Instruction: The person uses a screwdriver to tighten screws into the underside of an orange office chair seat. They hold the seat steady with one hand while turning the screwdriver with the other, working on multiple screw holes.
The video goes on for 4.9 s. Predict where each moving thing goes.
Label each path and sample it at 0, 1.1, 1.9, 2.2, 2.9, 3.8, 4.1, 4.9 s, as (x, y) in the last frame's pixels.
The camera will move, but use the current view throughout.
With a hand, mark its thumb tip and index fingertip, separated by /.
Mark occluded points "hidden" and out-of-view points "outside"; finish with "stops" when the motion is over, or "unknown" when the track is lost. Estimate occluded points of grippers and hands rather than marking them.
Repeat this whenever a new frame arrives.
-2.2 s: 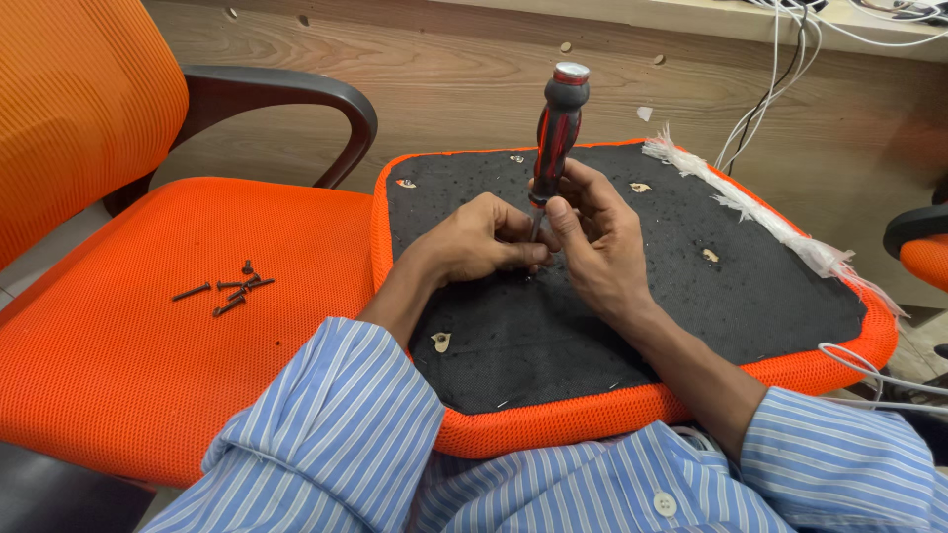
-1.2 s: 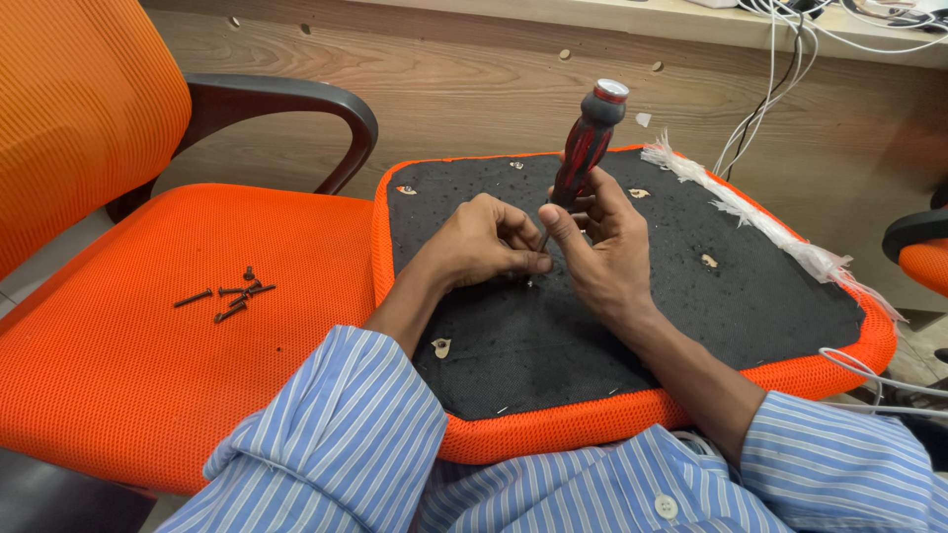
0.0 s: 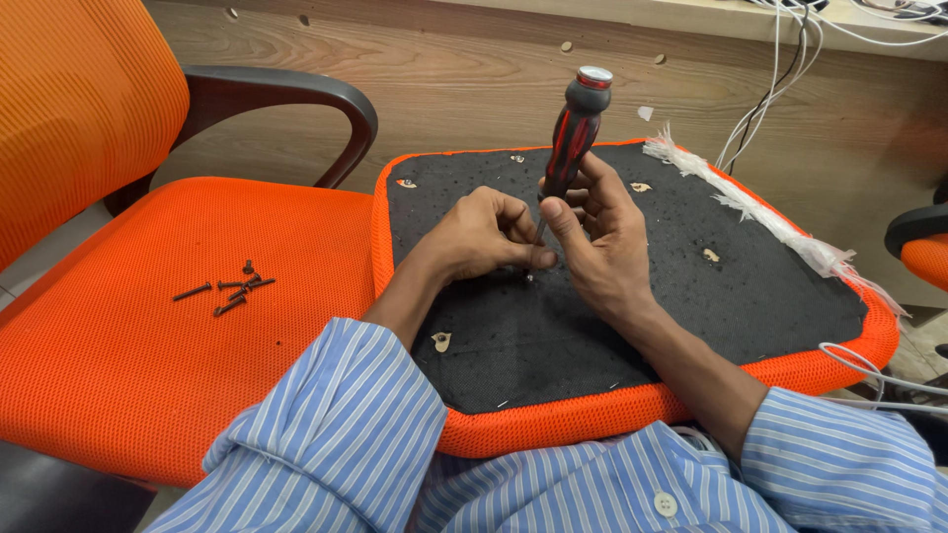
left hand: (551, 264)/(531, 250) (549, 266)/(531, 254) (555, 259)/(541, 253) (560, 252)/(554, 252) (548, 261)/(533, 253) (547, 254)/(551, 245) (547, 260)/(531, 247) (551, 261)/(530, 252)

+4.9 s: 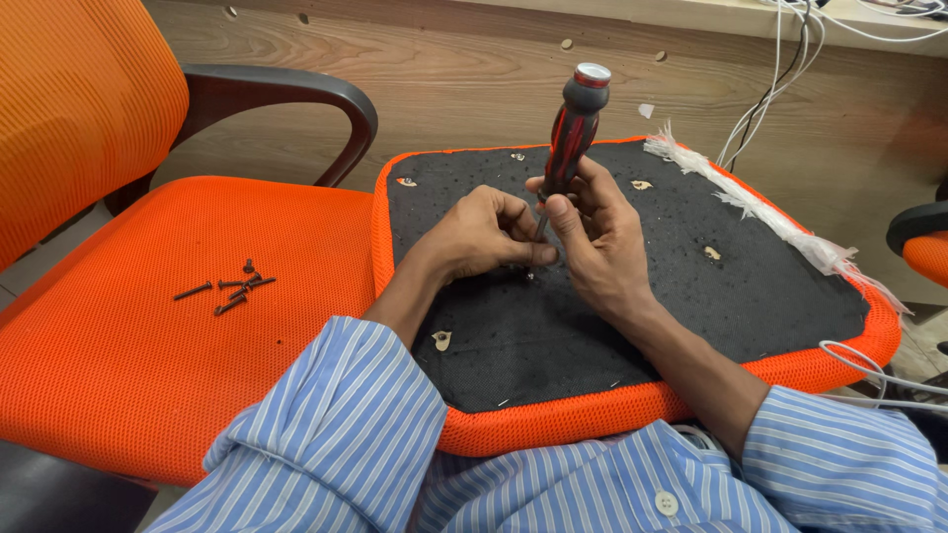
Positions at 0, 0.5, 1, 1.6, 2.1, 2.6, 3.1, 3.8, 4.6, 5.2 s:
red and black screwdriver: (566, 157) (578, 157) (571, 162) (568, 160) (579, 157) (581, 157) (573, 156) (586, 164) (574, 160) (571, 161)
left hand: (551, 260)/(530, 250) (547, 257)/(539, 241) (552, 264)/(528, 249) (543, 259)/(533, 244) (548, 257)/(539, 244) (549, 253)/(551, 243) (549, 253)/(552, 234) (550, 264)/(539, 247) (548, 268)/(524, 248) (540, 291)/(550, 267)

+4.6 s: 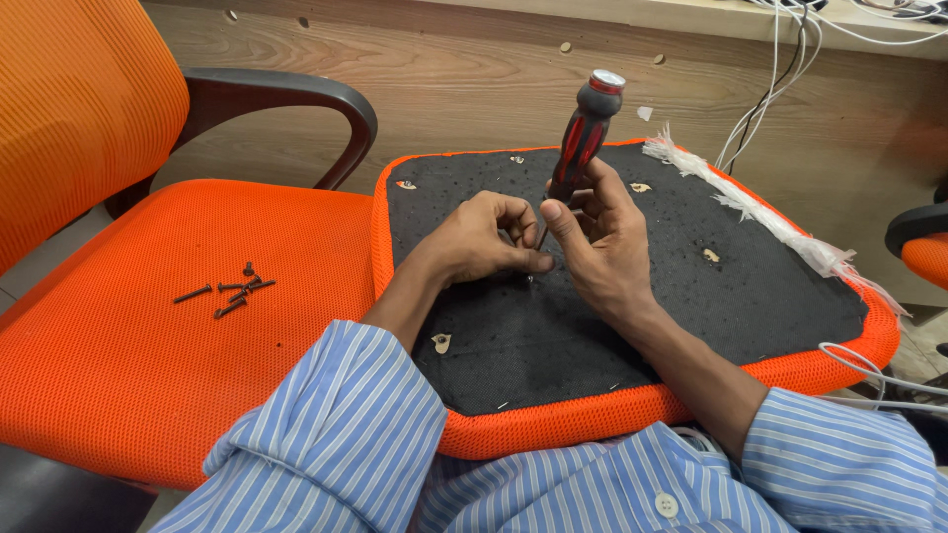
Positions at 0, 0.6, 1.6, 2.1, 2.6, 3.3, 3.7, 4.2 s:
red and black screwdriver: (575, 161) (572, 163) (559, 161) (561, 163) (570, 157) (560, 155) (550, 153) (559, 159)
left hand: (549, 269)/(525, 249) (541, 292)/(551, 268) (544, 271)/(544, 265) (553, 256)/(557, 253) (556, 254)/(559, 247) (556, 244)/(551, 234) (545, 241)/(526, 229) (553, 241)/(557, 231)

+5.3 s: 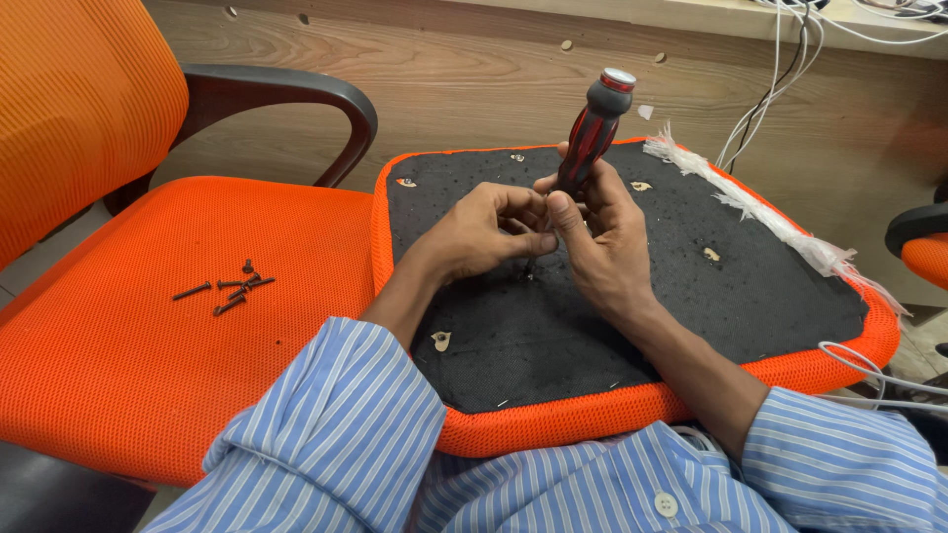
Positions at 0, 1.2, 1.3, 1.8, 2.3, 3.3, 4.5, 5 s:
left hand: (560, 244)/(556, 231) (555, 255)/(550, 238) (557, 253)/(566, 248) (560, 261)/(540, 243) (557, 256)/(538, 239) (550, 256)/(541, 242) (570, 260)/(543, 251) (558, 238)/(559, 249)
right hand: (551, 198)/(560, 150) (548, 207)/(556, 160) (548, 205)/(555, 159) (546, 209)/(559, 159) (547, 203)/(559, 153) (557, 198)/(558, 148) (548, 211)/(554, 178) (547, 210)/(541, 173)

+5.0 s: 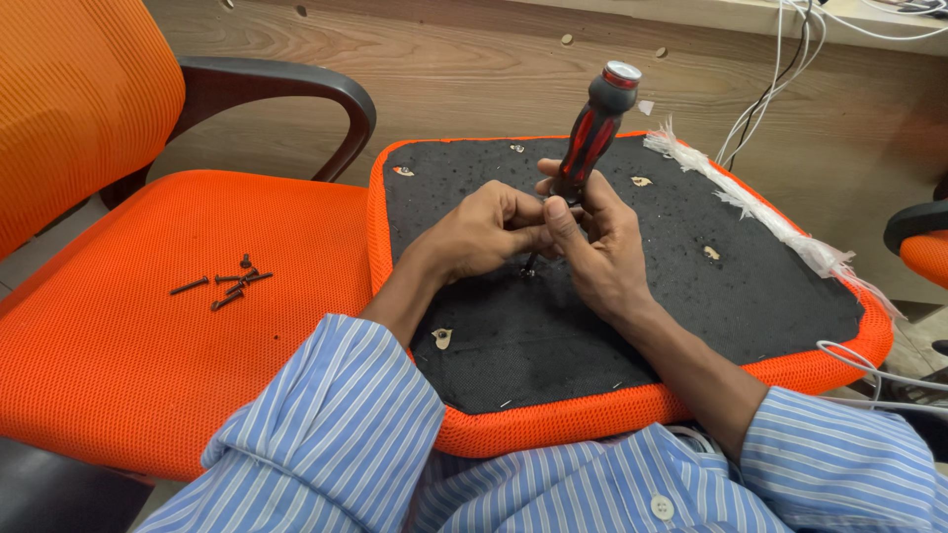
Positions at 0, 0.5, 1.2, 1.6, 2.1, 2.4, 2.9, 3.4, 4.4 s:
red and black screwdriver: (582, 155) (606, 167) (584, 155) (579, 153) (561, 152) (568, 153) (573, 153) (605, 146) (589, 156)
left hand: (561, 234)/(561, 245) (570, 254)/(547, 245) (564, 250)/(540, 236) (556, 246)/(544, 235) (556, 258)/(556, 245) (543, 288)/(547, 267) (545, 285)/(534, 270) (555, 252)/(548, 246) (538, 288)/(539, 271)
right hand: (550, 205)/(543, 167) (542, 207)/(576, 145) (545, 200)/(567, 154) (554, 196)/(572, 145) (545, 202)/(557, 153) (554, 197)/(572, 142) (557, 199)/(574, 144) (579, 182)/(609, 134) (566, 198)/(584, 137)

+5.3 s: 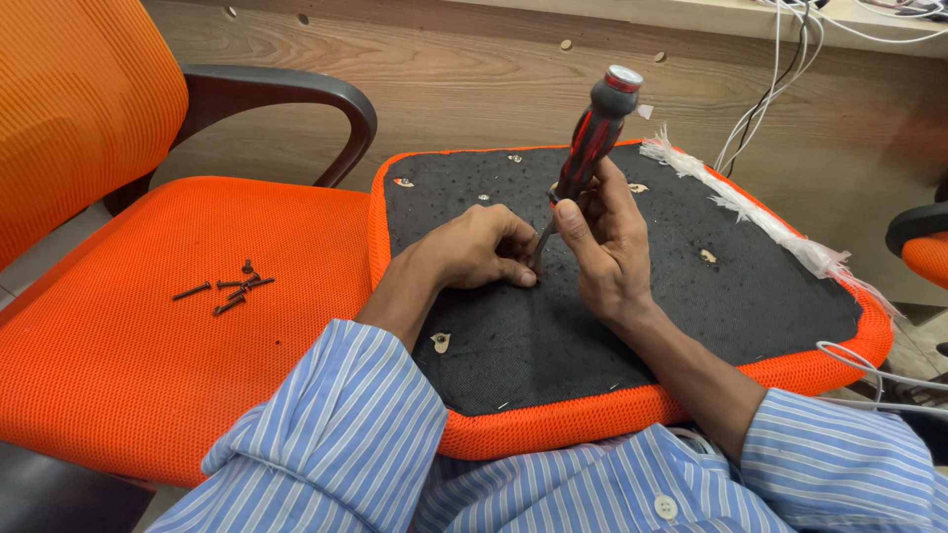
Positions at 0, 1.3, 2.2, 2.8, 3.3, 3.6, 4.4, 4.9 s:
left hand: (531, 285)/(526, 276) (548, 264)/(554, 255) (548, 260)/(537, 249) (549, 261)/(531, 246) (550, 256)/(555, 243) (553, 262)/(525, 243) (550, 258)/(559, 245) (557, 263)/(522, 241)

